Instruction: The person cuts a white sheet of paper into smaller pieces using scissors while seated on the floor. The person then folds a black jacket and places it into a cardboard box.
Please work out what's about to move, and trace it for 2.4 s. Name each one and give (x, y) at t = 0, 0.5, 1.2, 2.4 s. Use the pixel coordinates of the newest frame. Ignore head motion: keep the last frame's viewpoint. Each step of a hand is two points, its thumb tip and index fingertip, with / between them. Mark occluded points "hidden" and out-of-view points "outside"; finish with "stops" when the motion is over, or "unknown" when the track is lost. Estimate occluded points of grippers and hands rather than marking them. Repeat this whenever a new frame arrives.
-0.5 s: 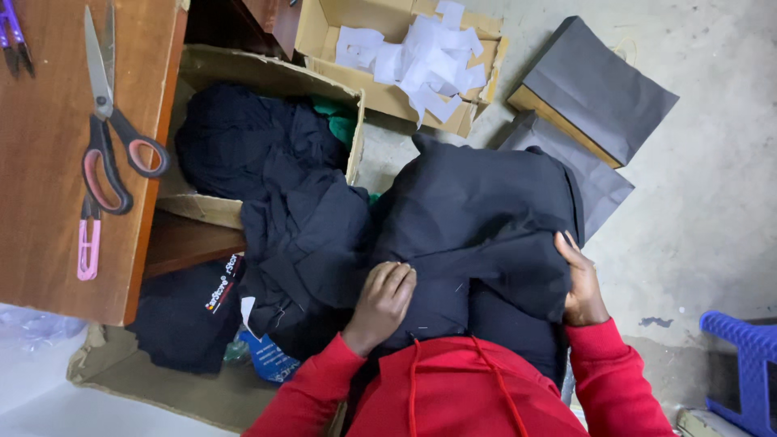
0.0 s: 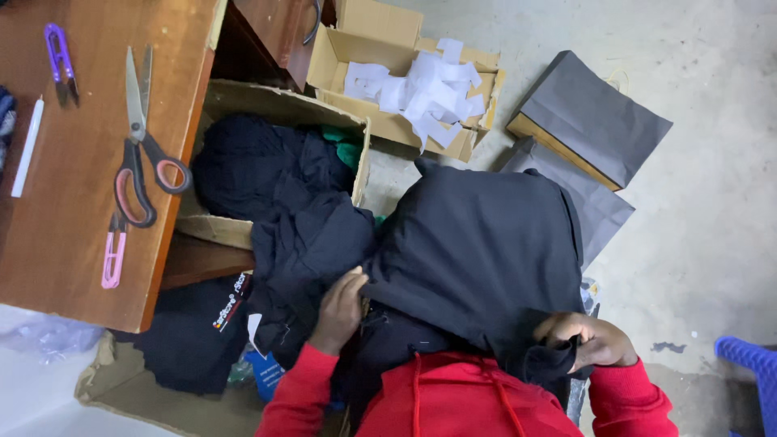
black jacket: (480, 255) (473, 257) (464, 259) (477, 246)
left hand: (360, 298)/(369, 287) (288, 291)/(294, 268) (274, 252)/(277, 241) (277, 199)/(286, 189)
right hand: (572, 372)/(571, 369) (593, 370)/(588, 359) (593, 349)/(591, 352) (585, 354)/(590, 353)

